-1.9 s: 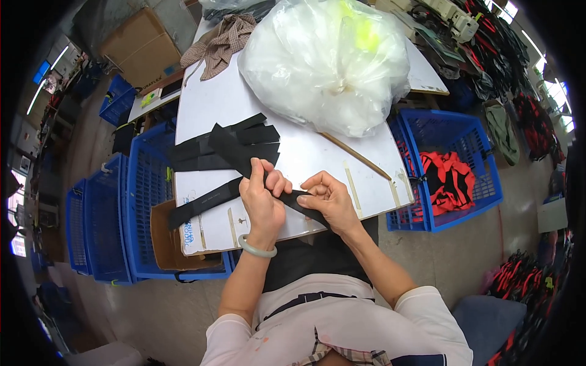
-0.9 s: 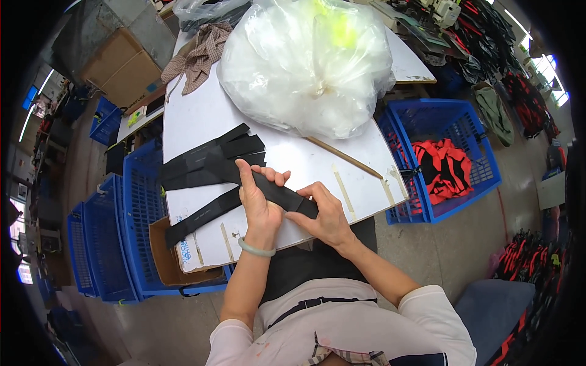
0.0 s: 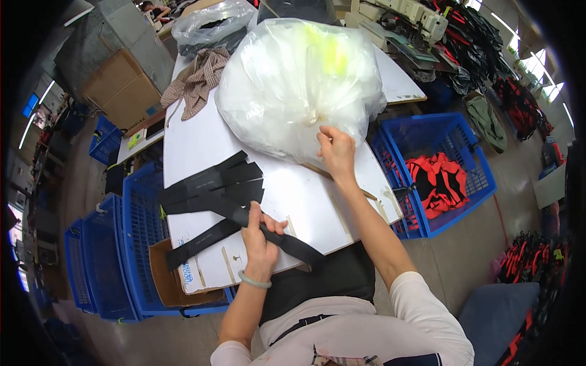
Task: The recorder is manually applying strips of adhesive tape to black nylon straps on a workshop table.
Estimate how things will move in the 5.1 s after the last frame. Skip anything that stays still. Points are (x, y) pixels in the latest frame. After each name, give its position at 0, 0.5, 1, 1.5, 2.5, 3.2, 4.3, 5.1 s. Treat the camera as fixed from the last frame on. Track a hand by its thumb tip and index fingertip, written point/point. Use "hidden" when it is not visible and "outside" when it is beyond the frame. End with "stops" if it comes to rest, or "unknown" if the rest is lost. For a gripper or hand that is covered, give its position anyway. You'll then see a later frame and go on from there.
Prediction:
black nylon strap: (261, 227) (260, 238) (264, 214) (268, 213) (261, 232) (250, 232) (252, 233) (245, 231)
small translucent white sheet: hidden (324, 137) (301, 201) (296, 213) (301, 234) (285, 245) (282, 253) hidden
left hand: (251, 202)/(262, 221) (258, 218)/(266, 232) (294, 214)/(293, 204) (302, 220)/(298, 211) (240, 204)/(254, 220) (223, 211)/(248, 223) stops
right hand: (320, 132)/(319, 130) (318, 143)/(323, 147) (318, 214)/(319, 214) (312, 234)/(316, 229) (307, 245)/(314, 237) (295, 254)/(307, 248) (285, 254)/(289, 246) (281, 263)/(275, 245)

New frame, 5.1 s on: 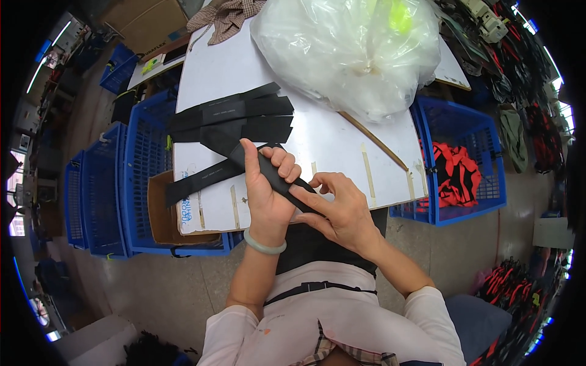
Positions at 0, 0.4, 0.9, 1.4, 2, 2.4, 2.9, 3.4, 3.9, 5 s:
black nylon strap: (267, 169) (270, 170) (277, 167) (334, 187) (341, 195) (339, 196) (339, 196) (338, 197) (339, 197) (308, 216)
left hand: (240, 141)/(267, 157) (244, 142)/(271, 159) (301, 174)/(333, 172) (350, 225)/(354, 209) (348, 220)/(361, 191) (345, 218)/(359, 193) (353, 215)/(362, 193) (356, 221)/(363, 199) (357, 216)/(365, 195) (308, 216)/(316, 196)
right hand: (300, 215)/(300, 192) (299, 221)/(295, 192) (324, 204)/(326, 195) (363, 194)/(366, 182) (372, 210)/(372, 191) (377, 207)/(370, 192) (380, 205)/(371, 192) (351, 206)/(347, 191) (289, 205)/(296, 200) (342, 136)/(338, 137)

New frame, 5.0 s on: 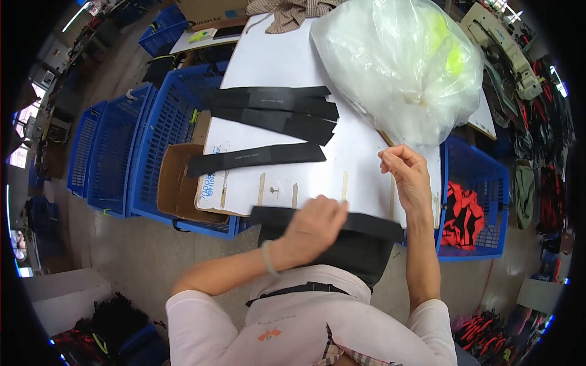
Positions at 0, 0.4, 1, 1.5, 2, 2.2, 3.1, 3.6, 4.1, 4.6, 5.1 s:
black nylon strap: (328, 221) (259, 159) (257, 153) (250, 158) stops
black nylon strap: hidden (270, 109) (268, 104) (294, 161) (298, 175) (306, 179) (331, 146) (339, 166) (331, 186) (338, 178) (335, 184)
left hand: (330, 220)/(343, 203) (276, 173)/(268, 145) (284, 163)/(270, 138) (300, 152)/(311, 150) (301, 162)/(314, 160) (319, 163)/(325, 161) (315, 115)/(327, 130) (336, 129)/(338, 152) (346, 181)/(344, 193) (362, 184)/(360, 171) (353, 178)/(353, 170)
right hand: (382, 153)/(377, 153) (285, 131)/(282, 116) (294, 120)/(295, 111) (324, 188)/(327, 181) (334, 203)/(338, 199) (328, 214)/(337, 213) (340, 181)/(358, 163) (382, 167)/(379, 164) (390, 107)/(396, 112) (379, 181)/(388, 182) (358, 193)/(358, 184)

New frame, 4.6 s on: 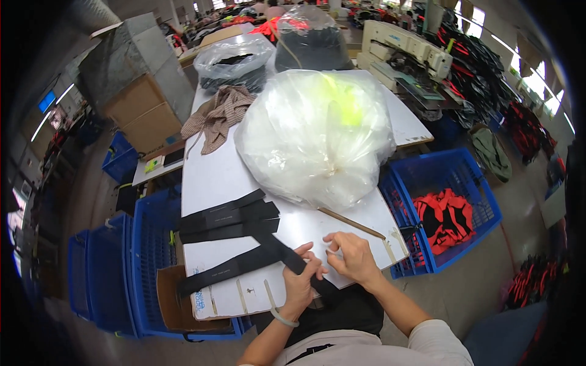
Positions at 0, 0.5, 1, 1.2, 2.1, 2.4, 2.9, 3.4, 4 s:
black nylon strap: (297, 264) (297, 269) (293, 267) (283, 265) (272, 264) (268, 266) (267, 265) (264, 265) (270, 264)
small translucent white sheet: (320, 252) (314, 256) (309, 259) (304, 262) (306, 277) (314, 282) (305, 281) (300, 280) hidden
left hand: (317, 260)/(313, 249) (308, 258)/(308, 251) (311, 260)/(312, 255) (301, 258)/(302, 256) (255, 243)/(271, 254) (259, 252)/(278, 262) (254, 250)/(272, 260) stops
right hand: (329, 252)/(336, 248) (316, 268)/(314, 261) (317, 260)/(319, 260) (317, 270)/(320, 264) (307, 285)/(317, 280) (307, 287)/(315, 276) (309, 288)/(313, 274) (308, 291)/(313, 280) (297, 284)/(300, 278)

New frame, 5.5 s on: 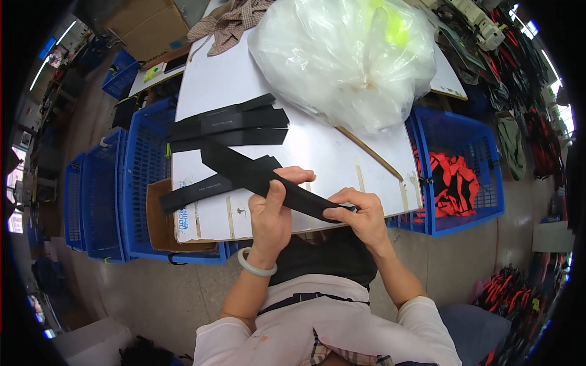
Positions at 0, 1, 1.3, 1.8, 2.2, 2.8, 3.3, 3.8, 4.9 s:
black nylon strap: (275, 188) (341, 206) (340, 208) (334, 209) (335, 208) (331, 209) (337, 209) (329, 210) (217, 186)
left hand: (274, 184)/(307, 177) (330, 221)/(343, 200) (342, 233)/(353, 205) (343, 224)/(359, 206) (348, 227)/(360, 206) (356, 226)/(365, 205) (351, 231)/(362, 209) (347, 222)/(355, 204) (231, 195)/(225, 175)
right hand: (328, 213)/(327, 207) (369, 225)/(371, 207) (372, 221)/(368, 206) (375, 220)/(370, 207) (360, 216)/(362, 204) (282, 212)/(288, 208) (285, 210)/(289, 203) (378, 200)/(379, 196) (242, 124)/(236, 118)

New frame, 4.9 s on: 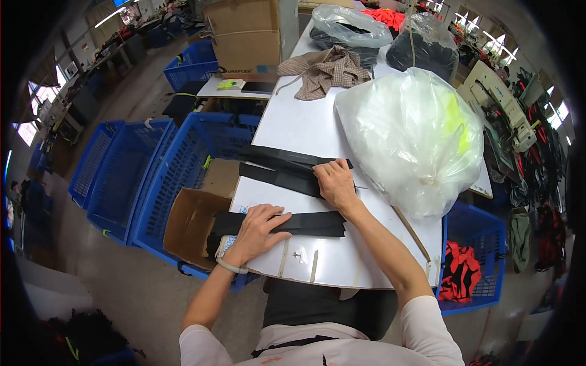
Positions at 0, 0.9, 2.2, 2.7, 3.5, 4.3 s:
black nylon strap: (295, 165) (343, 224) (349, 222) (348, 238) (355, 240) (349, 239)
small translucent white sheet: hidden hidden hidden hidden (384, 242) (371, 247)
left hand: (289, 236)/(291, 217) (353, 213)/(356, 211) (359, 200)/(357, 218) (360, 222)/(356, 237) (383, 251)/(381, 234) (376, 251)/(377, 243)
right hand: (318, 177)/(316, 169) (359, 250)/(358, 251) (417, 217)/(414, 215) (417, 194)/(419, 198) (385, 264)/(393, 262) (383, 266)/(387, 259)

